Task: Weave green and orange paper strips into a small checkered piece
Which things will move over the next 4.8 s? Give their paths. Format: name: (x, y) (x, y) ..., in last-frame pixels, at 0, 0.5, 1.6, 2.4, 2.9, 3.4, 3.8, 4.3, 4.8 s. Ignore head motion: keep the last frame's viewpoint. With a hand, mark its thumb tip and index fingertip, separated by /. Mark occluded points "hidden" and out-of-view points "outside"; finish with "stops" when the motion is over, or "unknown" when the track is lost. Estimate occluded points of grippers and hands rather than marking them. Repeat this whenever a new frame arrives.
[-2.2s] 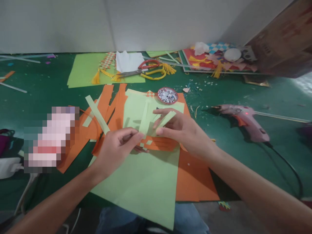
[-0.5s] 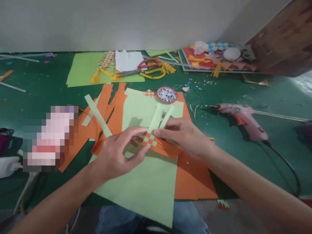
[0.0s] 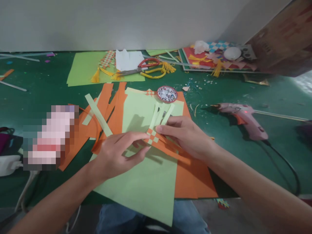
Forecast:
green and orange woven paper piece: (153, 136) (153, 137) (151, 138) (147, 135) (147, 137) (147, 140) (149, 131) (148, 131) (146, 134)
left hand: (146, 146)/(151, 142) (146, 144)/(151, 143) (149, 141)/(149, 125) (146, 135)/(142, 125) (146, 136)/(143, 144) (146, 135)/(143, 146) (143, 138)/(145, 122) (152, 142)/(145, 140) (151, 140)/(135, 150)
right hand: (152, 128)/(159, 136) (152, 128)/(157, 135) (149, 131)/(156, 138) (147, 137)/(153, 144) (147, 139)/(153, 146) (144, 141)/(155, 148) (148, 133)/(156, 139) (150, 131)/(153, 136) (146, 137)/(153, 142)

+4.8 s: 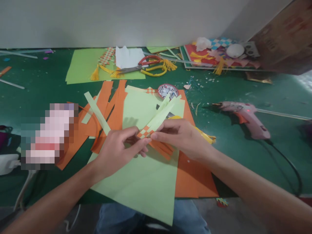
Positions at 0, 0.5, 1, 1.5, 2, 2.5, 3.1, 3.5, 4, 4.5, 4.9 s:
green and orange woven paper piece: (147, 133) (150, 130) (145, 133) (147, 135) (149, 135) (148, 133) (147, 133) (151, 125) (149, 128) stops
left hand: (152, 139)/(135, 149) (152, 136)/(149, 142) (147, 132)/(143, 143) (146, 131)/(145, 141) (147, 138)/(145, 131) (146, 135)/(144, 129) (147, 133)/(144, 123) (143, 139)/(148, 126) (145, 137)/(148, 133) (144, 137)/(150, 135) (146, 143)/(150, 136)
right hand: (147, 136)/(153, 141) (157, 131)/(152, 138) (163, 117)/(161, 105) (147, 133)/(153, 139) (150, 131)/(157, 137) (149, 132)/(158, 141) (148, 135)/(156, 143) (152, 129)/(160, 135) (150, 129)/(158, 137) unknown

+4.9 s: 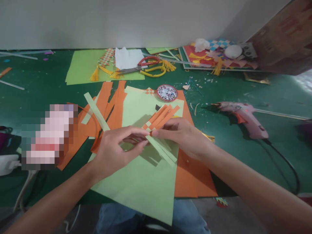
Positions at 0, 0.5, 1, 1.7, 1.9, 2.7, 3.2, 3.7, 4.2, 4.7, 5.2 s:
green and orange woven paper piece: (149, 128) (150, 129) (148, 129) (148, 133) (148, 133) (147, 132) (148, 133) (148, 133) (148, 135) stops
left hand: (145, 143)/(149, 136) (144, 134)/(147, 132) (145, 134)/(145, 126) (147, 137)/(150, 125) (147, 136)/(149, 125) (146, 136)/(148, 123) (147, 136)/(149, 125) (147, 136)/(148, 127) (146, 137)/(148, 130) (145, 136)/(147, 131) (145, 135)/(144, 131)
right hand: (147, 133)/(158, 139) (151, 128)/(162, 141) (150, 127)/(162, 141) (147, 138)/(176, 141) (148, 138)/(170, 144) (147, 134)/(174, 141) (148, 130)/(176, 138) (148, 132)/(176, 139) (146, 133)/(175, 140) (146, 134)/(176, 139) (149, 135)/(167, 145)

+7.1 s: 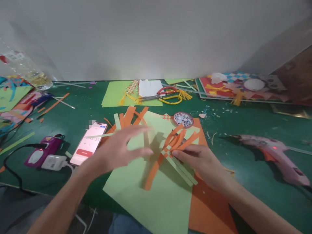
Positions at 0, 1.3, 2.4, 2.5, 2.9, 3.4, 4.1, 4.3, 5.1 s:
green and orange woven paper piece: (168, 151) (214, 120) (180, 142) (160, 140) (159, 130) (165, 135) stops
yellow utility knife: (205, 155) (205, 155) (181, 125) (158, 124) (147, 134) (143, 125) stops
left hand: (146, 146)/(148, 128) (167, 142)/(169, 129) (136, 123)/(141, 114) (132, 117)/(138, 109) (127, 108)/(131, 107) (164, 134)/(157, 144) (163, 134)/(164, 128) stops
right hand: (171, 150)/(186, 163) (214, 121)/(220, 135) (184, 140)/(186, 154) (161, 138)/(163, 147) (162, 127)/(175, 141) (167, 132)/(180, 146) (170, 133)/(176, 145) (170, 133)/(177, 145) (170, 135)/(171, 144)

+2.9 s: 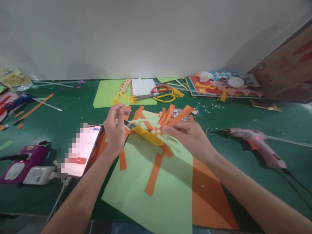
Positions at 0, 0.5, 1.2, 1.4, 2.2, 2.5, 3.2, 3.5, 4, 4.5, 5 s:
green and orange woven paper piece: (158, 130) (165, 134) (167, 131) (167, 131) (166, 134) (166, 134) (166, 135) (167, 137) (167, 138) stops
yellow utility knife: (145, 135) (141, 126) stops
left hand: (123, 109)/(127, 107) (164, 134)/(157, 145) (163, 134)/(163, 127) (163, 133)/(164, 126) (162, 133)/(163, 127) (163, 133)/(164, 129) (163, 131)/(162, 134) (165, 134)/(163, 139) (164, 133)/(162, 142) (165, 135)/(162, 142) (168, 137)/(163, 147)
right hand: (161, 127)/(175, 139) (167, 132)/(180, 144) (170, 132)/(177, 143) (170, 132)/(177, 144) (170, 134)/(172, 143) (169, 134)/(171, 142) (168, 135)/(173, 144) (169, 134)/(171, 142) (170, 133)/(178, 144) (169, 133)/(189, 143) (168, 133)/(191, 144)

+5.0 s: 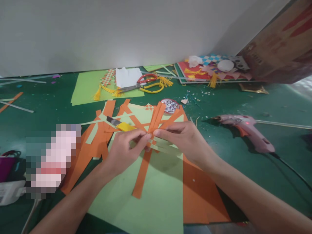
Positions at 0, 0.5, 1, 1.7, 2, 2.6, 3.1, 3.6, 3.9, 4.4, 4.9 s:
green and orange woven paper piece: (152, 138) (149, 137) (152, 132) (151, 129) (150, 130) (148, 130) (148, 130) (150, 132) (153, 133) (146, 124) (149, 130)
left hand: (151, 135)/(147, 146) (143, 131)/(144, 139) (154, 141)/(156, 126) (146, 134)/(149, 127) (144, 132)/(146, 128) (142, 129)/(146, 122) (142, 129)/(148, 126) (144, 131)/(151, 127) (142, 125)/(152, 144) (142, 127)/(142, 144) (146, 133)/(144, 147)
right hand: (151, 131)/(177, 141) (151, 134)/(160, 143) (153, 130)/(163, 139) (155, 126)/(162, 138) (151, 129)/(162, 141) (150, 133)/(155, 143) (148, 134)/(156, 144) (150, 133)/(152, 135) (164, 133)/(158, 142) (172, 117)/(171, 116) (152, 132)/(156, 139)

